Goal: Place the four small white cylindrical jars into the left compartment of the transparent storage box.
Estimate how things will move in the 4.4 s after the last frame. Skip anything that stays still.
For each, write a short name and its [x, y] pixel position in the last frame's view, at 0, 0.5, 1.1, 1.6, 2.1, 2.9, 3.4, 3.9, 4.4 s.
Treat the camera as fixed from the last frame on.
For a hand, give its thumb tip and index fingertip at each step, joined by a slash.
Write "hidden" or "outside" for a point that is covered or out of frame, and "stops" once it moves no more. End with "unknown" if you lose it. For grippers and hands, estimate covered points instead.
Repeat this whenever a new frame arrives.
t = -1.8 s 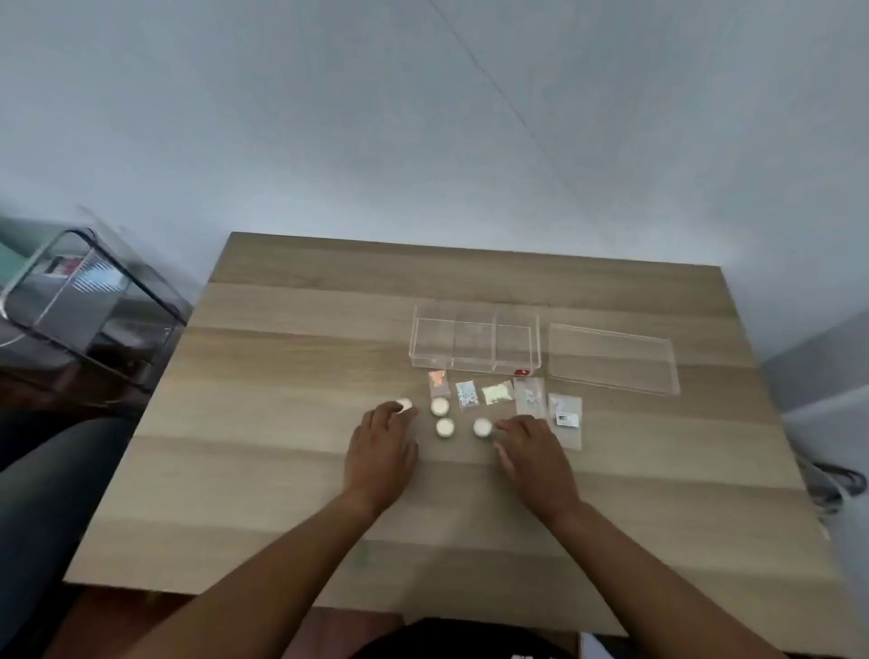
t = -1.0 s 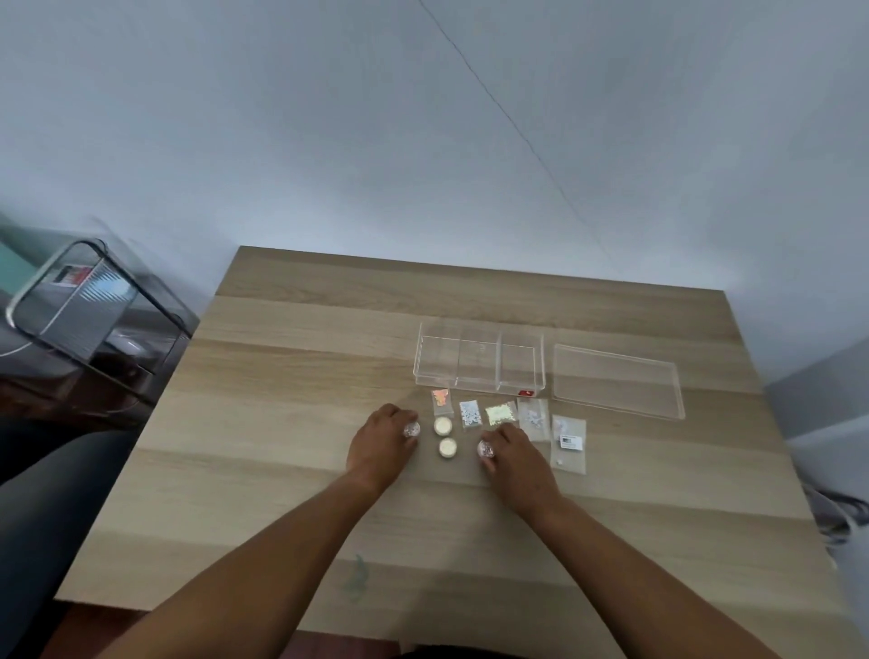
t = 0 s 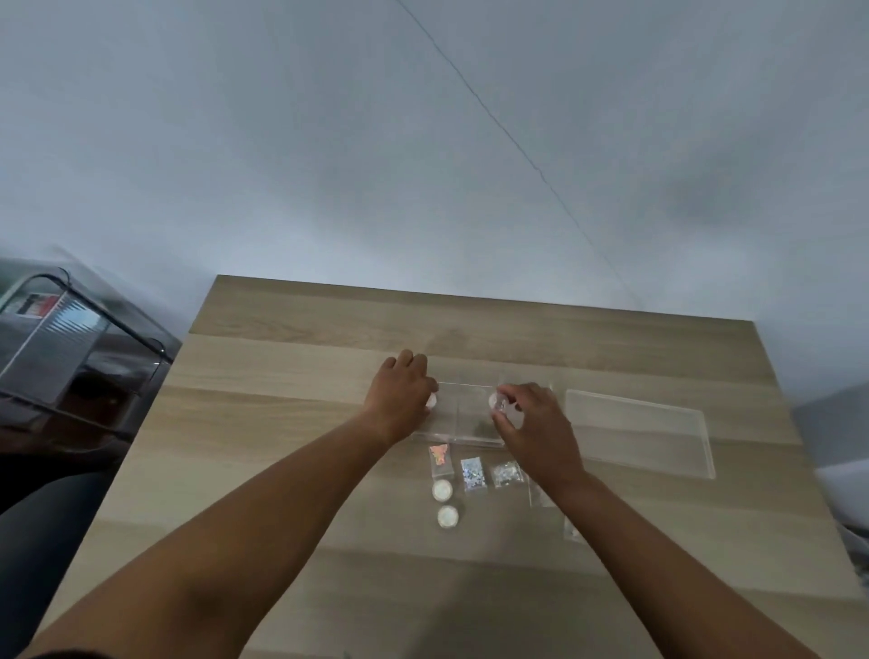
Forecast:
small white-lidded jar: [498, 401] [444, 386] [445, 394] [445, 401] stops
small cream-lidded jar: [443, 490] [443, 490] [443, 490] [443, 490] [442, 489] [431, 412] [424, 424] stops
small cream-lidded jar: [448, 516] [448, 516] [448, 516] [448, 516] [446, 517] [480, 500] [480, 425] [444, 416] [444, 416]
left hand: [429, 400]/[433, 384] [411, 396]/[409, 379] [411, 397]/[411, 378] [409, 417]/[405, 421] [424, 502]/[451, 472] [432, 406]/[431, 394] [431, 404]/[434, 387] [406, 407]/[409, 395] [409, 404]/[408, 396]
right hand: [495, 412]/[498, 392] [443, 390]/[443, 373] [447, 395]/[445, 392] [468, 459]/[469, 456] [445, 536]/[453, 507] [478, 513]/[488, 501] [477, 438]/[487, 421] [444, 419]/[451, 402] [445, 412]/[447, 403]

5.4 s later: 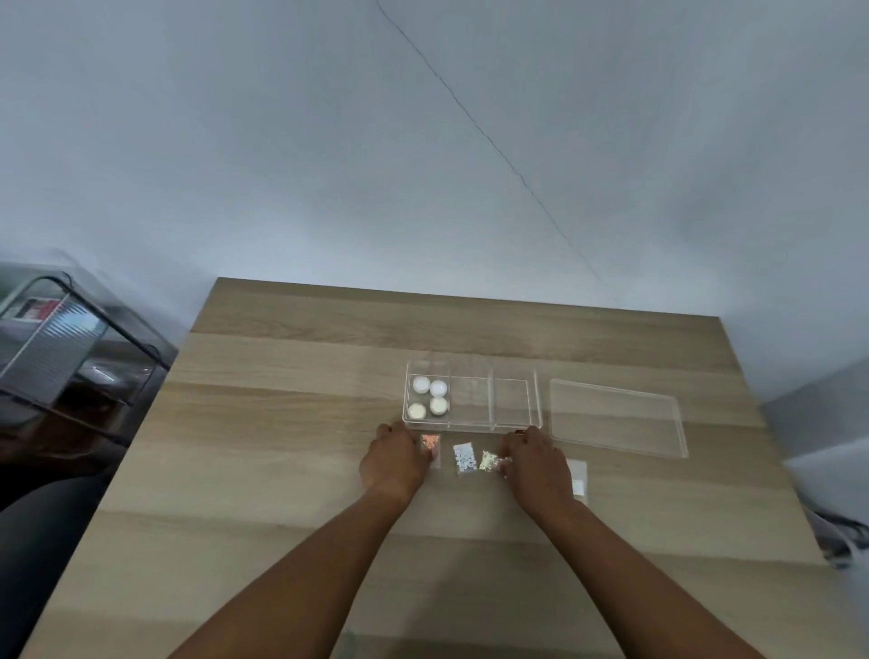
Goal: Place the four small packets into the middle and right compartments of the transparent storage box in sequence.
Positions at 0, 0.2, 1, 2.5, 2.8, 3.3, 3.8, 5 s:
packet of orange pieces: [430, 447] [423, 451] [413, 459] [472, 390] [466, 396] hidden hidden hidden
packet of blue-white pieces: [464, 458] [464, 458] [461, 460] [541, 461] [530, 417] [463, 398] [470, 407] [471, 408]
packet of pale yellow pieces: [492, 462] [491, 463] [458, 450] [546, 450] [533, 407] [463, 391] [464, 401] [468, 401]
left hand: [432, 446]/[408, 437] [421, 452]/[412, 452] [416, 468]/[406, 466] [462, 389]/[466, 384] [455, 374]/[450, 359] [402, 388]/[405, 361] [403, 386]/[403, 360] [527, 474]/[514, 460]
right hand: [505, 464]/[507, 447] [505, 465]/[508, 455] [461, 458]/[468, 454] [547, 463]/[545, 456] [533, 419]/[538, 415] [471, 395]/[467, 394] [481, 392]/[478, 394] [572, 496]/[598, 496]

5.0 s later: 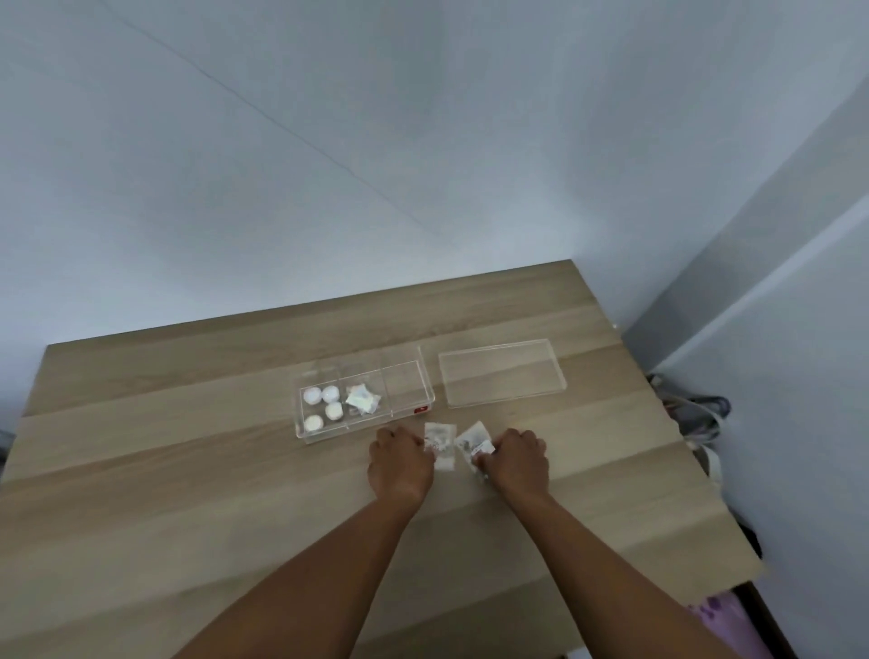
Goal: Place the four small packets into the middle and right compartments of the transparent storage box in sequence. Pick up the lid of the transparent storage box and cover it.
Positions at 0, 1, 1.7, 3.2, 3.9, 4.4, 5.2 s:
clear packet of tiny pieces: [440, 446] [449, 467] [421, 400] [401, 385] hidden hidden hidden
clear packet with white label: [475, 444] [500, 443] [490, 412] [439, 368] [400, 382] stops
left hand: [431, 449]/[418, 439] [447, 472]/[435, 458] [415, 401]/[416, 409] [322, 383]/[316, 362] [285, 401]/[287, 379] [294, 393]/[286, 371] [486, 396]/[457, 353]
right hand: [474, 454]/[499, 447] [512, 447]/[515, 464] [507, 414]/[498, 415] [456, 367]/[452, 365] [417, 373]/[411, 362] [467, 350]/[465, 349] [534, 383]/[555, 359]

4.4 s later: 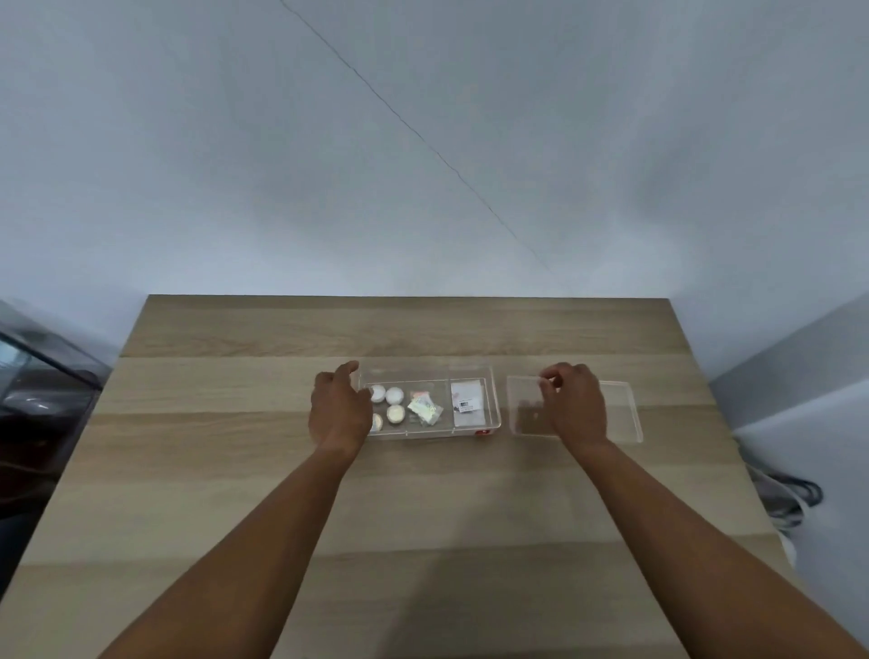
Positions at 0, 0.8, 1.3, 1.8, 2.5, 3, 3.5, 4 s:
transparent box lid: [573, 409] [572, 407] [590, 394] [482, 367] [429, 392] [425, 401] stops
left hand: [361, 389]/[356, 365] [555, 434]/[530, 380] [566, 413]/[538, 364] [424, 370]/[408, 342] [354, 403]/[354, 376] [355, 421]/[352, 389] [362, 425]/[356, 386] [363, 424]/[358, 385]
right hand: [543, 381]/[541, 379] [609, 430]/[636, 408] [632, 413]/[661, 396] [529, 395]/[557, 373] [477, 414]/[501, 392] [478, 421]/[498, 398] [482, 429]/[491, 411] [482, 428]/[496, 404]

